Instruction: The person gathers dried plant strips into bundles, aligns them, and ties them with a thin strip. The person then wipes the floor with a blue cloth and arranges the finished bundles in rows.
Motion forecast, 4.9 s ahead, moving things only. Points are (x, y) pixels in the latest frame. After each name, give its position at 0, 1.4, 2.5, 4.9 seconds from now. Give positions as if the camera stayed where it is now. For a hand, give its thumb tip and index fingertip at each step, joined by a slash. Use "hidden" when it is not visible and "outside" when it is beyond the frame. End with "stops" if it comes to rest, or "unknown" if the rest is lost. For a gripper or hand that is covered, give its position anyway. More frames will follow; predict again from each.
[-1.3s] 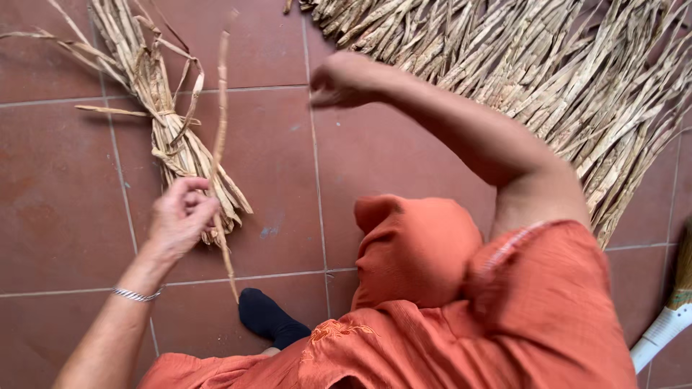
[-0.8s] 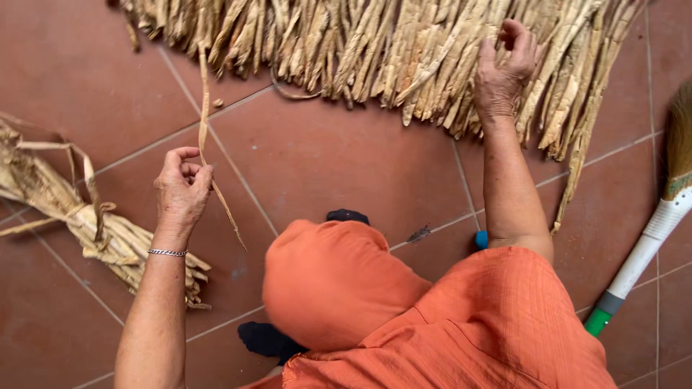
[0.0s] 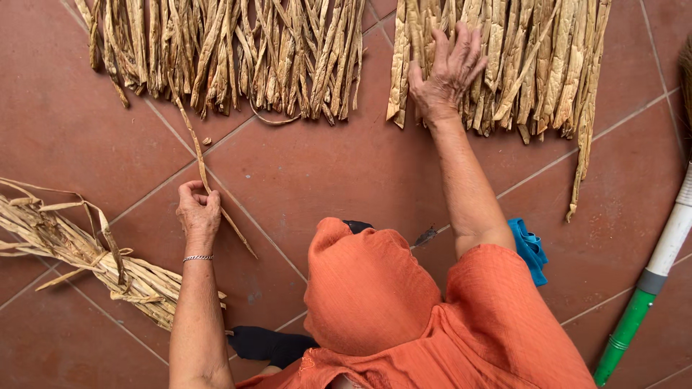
bundle of long wide dried strips: (500, 59) (470, 70) (516, 58) hidden
long single dried tying strip: (202, 168) (217, 197) stops
left hand: (216, 189)/(199, 181) (392, 160)/(401, 115) (470, 199)/(458, 119) outside
right hand: (413, 55)/(433, 18) (460, 119)/(510, 96) (485, 170)/(487, 136) outside

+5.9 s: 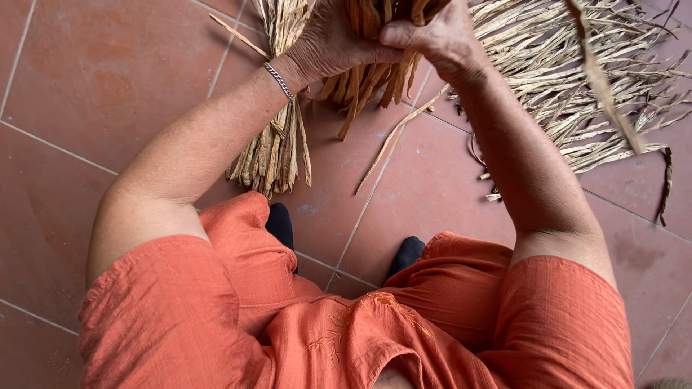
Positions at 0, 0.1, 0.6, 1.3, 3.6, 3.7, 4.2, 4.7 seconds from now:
small tied bundle of pale dried strips: (283, 117) (283, 117) (283, 117) (283, 117) (283, 117) (261, 60) (175, 35) outside
bundle of long wide dried strips: (381, 38) (384, 25) (383, 27) (367, 10) (503, 7) (506, 7) outside outside
left hand: (399, 66)/(396, 5) (400, 60)/outside (396, 61)/outside (379, 49)/outside (308, 49)/(271, 3) (307, 64)/(273, 11) (246, 37)/outside (403, 1)/outside
right hand: (393, 44)/outside (386, 45)/outside (374, 45)/outside (359, 47)/outside outside outside outside outside

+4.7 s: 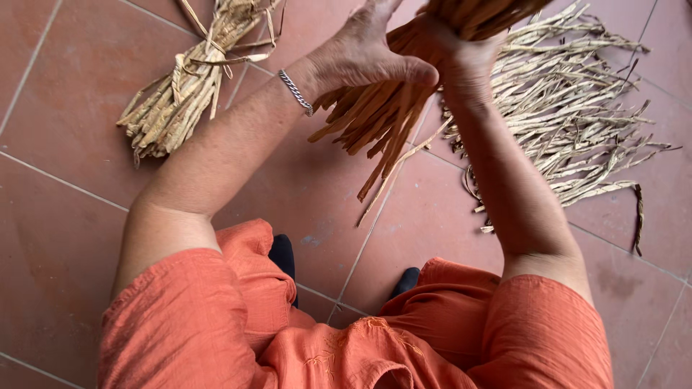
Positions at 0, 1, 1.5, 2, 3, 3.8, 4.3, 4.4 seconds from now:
bundle of long wide dried strips: (422, 54) hidden hidden (294, 119) (352, 55) (381, 79) (353, 52) (350, 42)
long single dried tying strip: (402, 160) (402, 160) (402, 181) (415, 109) (366, 66) (376, 53) (346, 20) (352, 21)

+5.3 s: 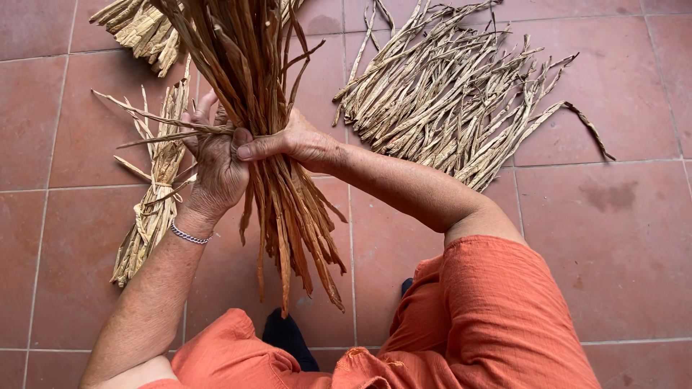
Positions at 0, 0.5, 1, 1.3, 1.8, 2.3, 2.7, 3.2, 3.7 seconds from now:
bundle of long wide dried strips: (265, 135) (276, 127) (287, 123) (315, 107) (317, 117) (318, 94) (323, 87) (323, 102) (324, 102)
long single dried tying strip: (222, 131) (221, 124) (229, 121) (279, 104) (294, 119) (295, 105) (296, 102) (293, 111) (293, 105)
left hand: (244, 128)/(255, 107) (237, 120)/(240, 99) (253, 123)/(250, 120) (266, 136)/(245, 116) (293, 117)/(290, 114) (293, 112)/(282, 100) (289, 113)/(276, 111) (278, 101)/(271, 103) (277, 103)/(279, 112)
right hand: (244, 153)/(234, 108) (258, 143)/(239, 108) (264, 129)/(266, 115) (289, 110)/(294, 101) (297, 124)/(295, 113) (302, 105)/(301, 90) (306, 97)/(305, 82) (306, 104)/(305, 89) (300, 100)/(306, 87)

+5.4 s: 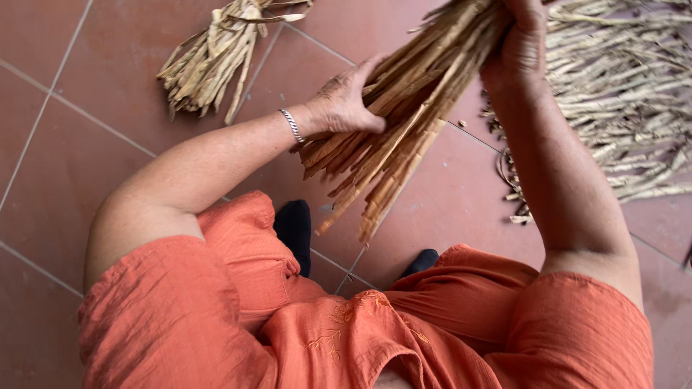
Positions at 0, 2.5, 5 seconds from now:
bundle of long wide dried strips: (443, 65) (244, 20) (244, 20)
bundle of narrow dried strips: (616, 97) (568, 117) (597, 103)
left hand: (379, 128)/(385, 56) (512, 89)/(521, 53) unknown
right hand: outside (578, 149)/(595, 163) (538, 124)/(542, 89)

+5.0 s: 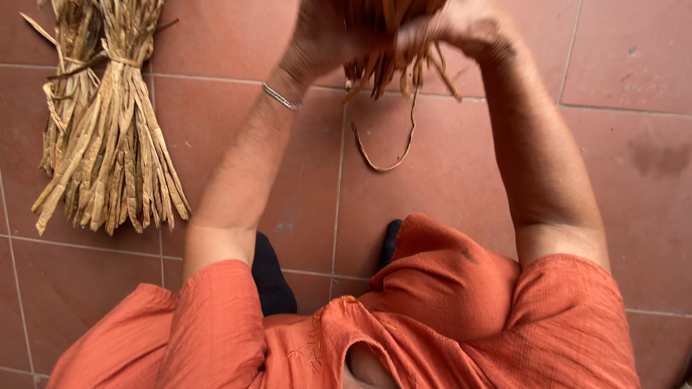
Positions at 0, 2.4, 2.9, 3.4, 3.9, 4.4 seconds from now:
bundle of narrow dried strips: (389, 27) (362, 91) (275, 104) (196, 115) (296, 98) (345, 110)
thin curved dried tying strip: (394, 166) (394, 166) (394, 166) (399, 158) (371, 59) (405, 66)
right hand: (396, 62)/(393, 17) (341, 67)/(345, 59) (366, 71)/(367, 60) (404, 169)/(399, 156) (382, 72)/(376, 69) (367, 91)/(362, 86)

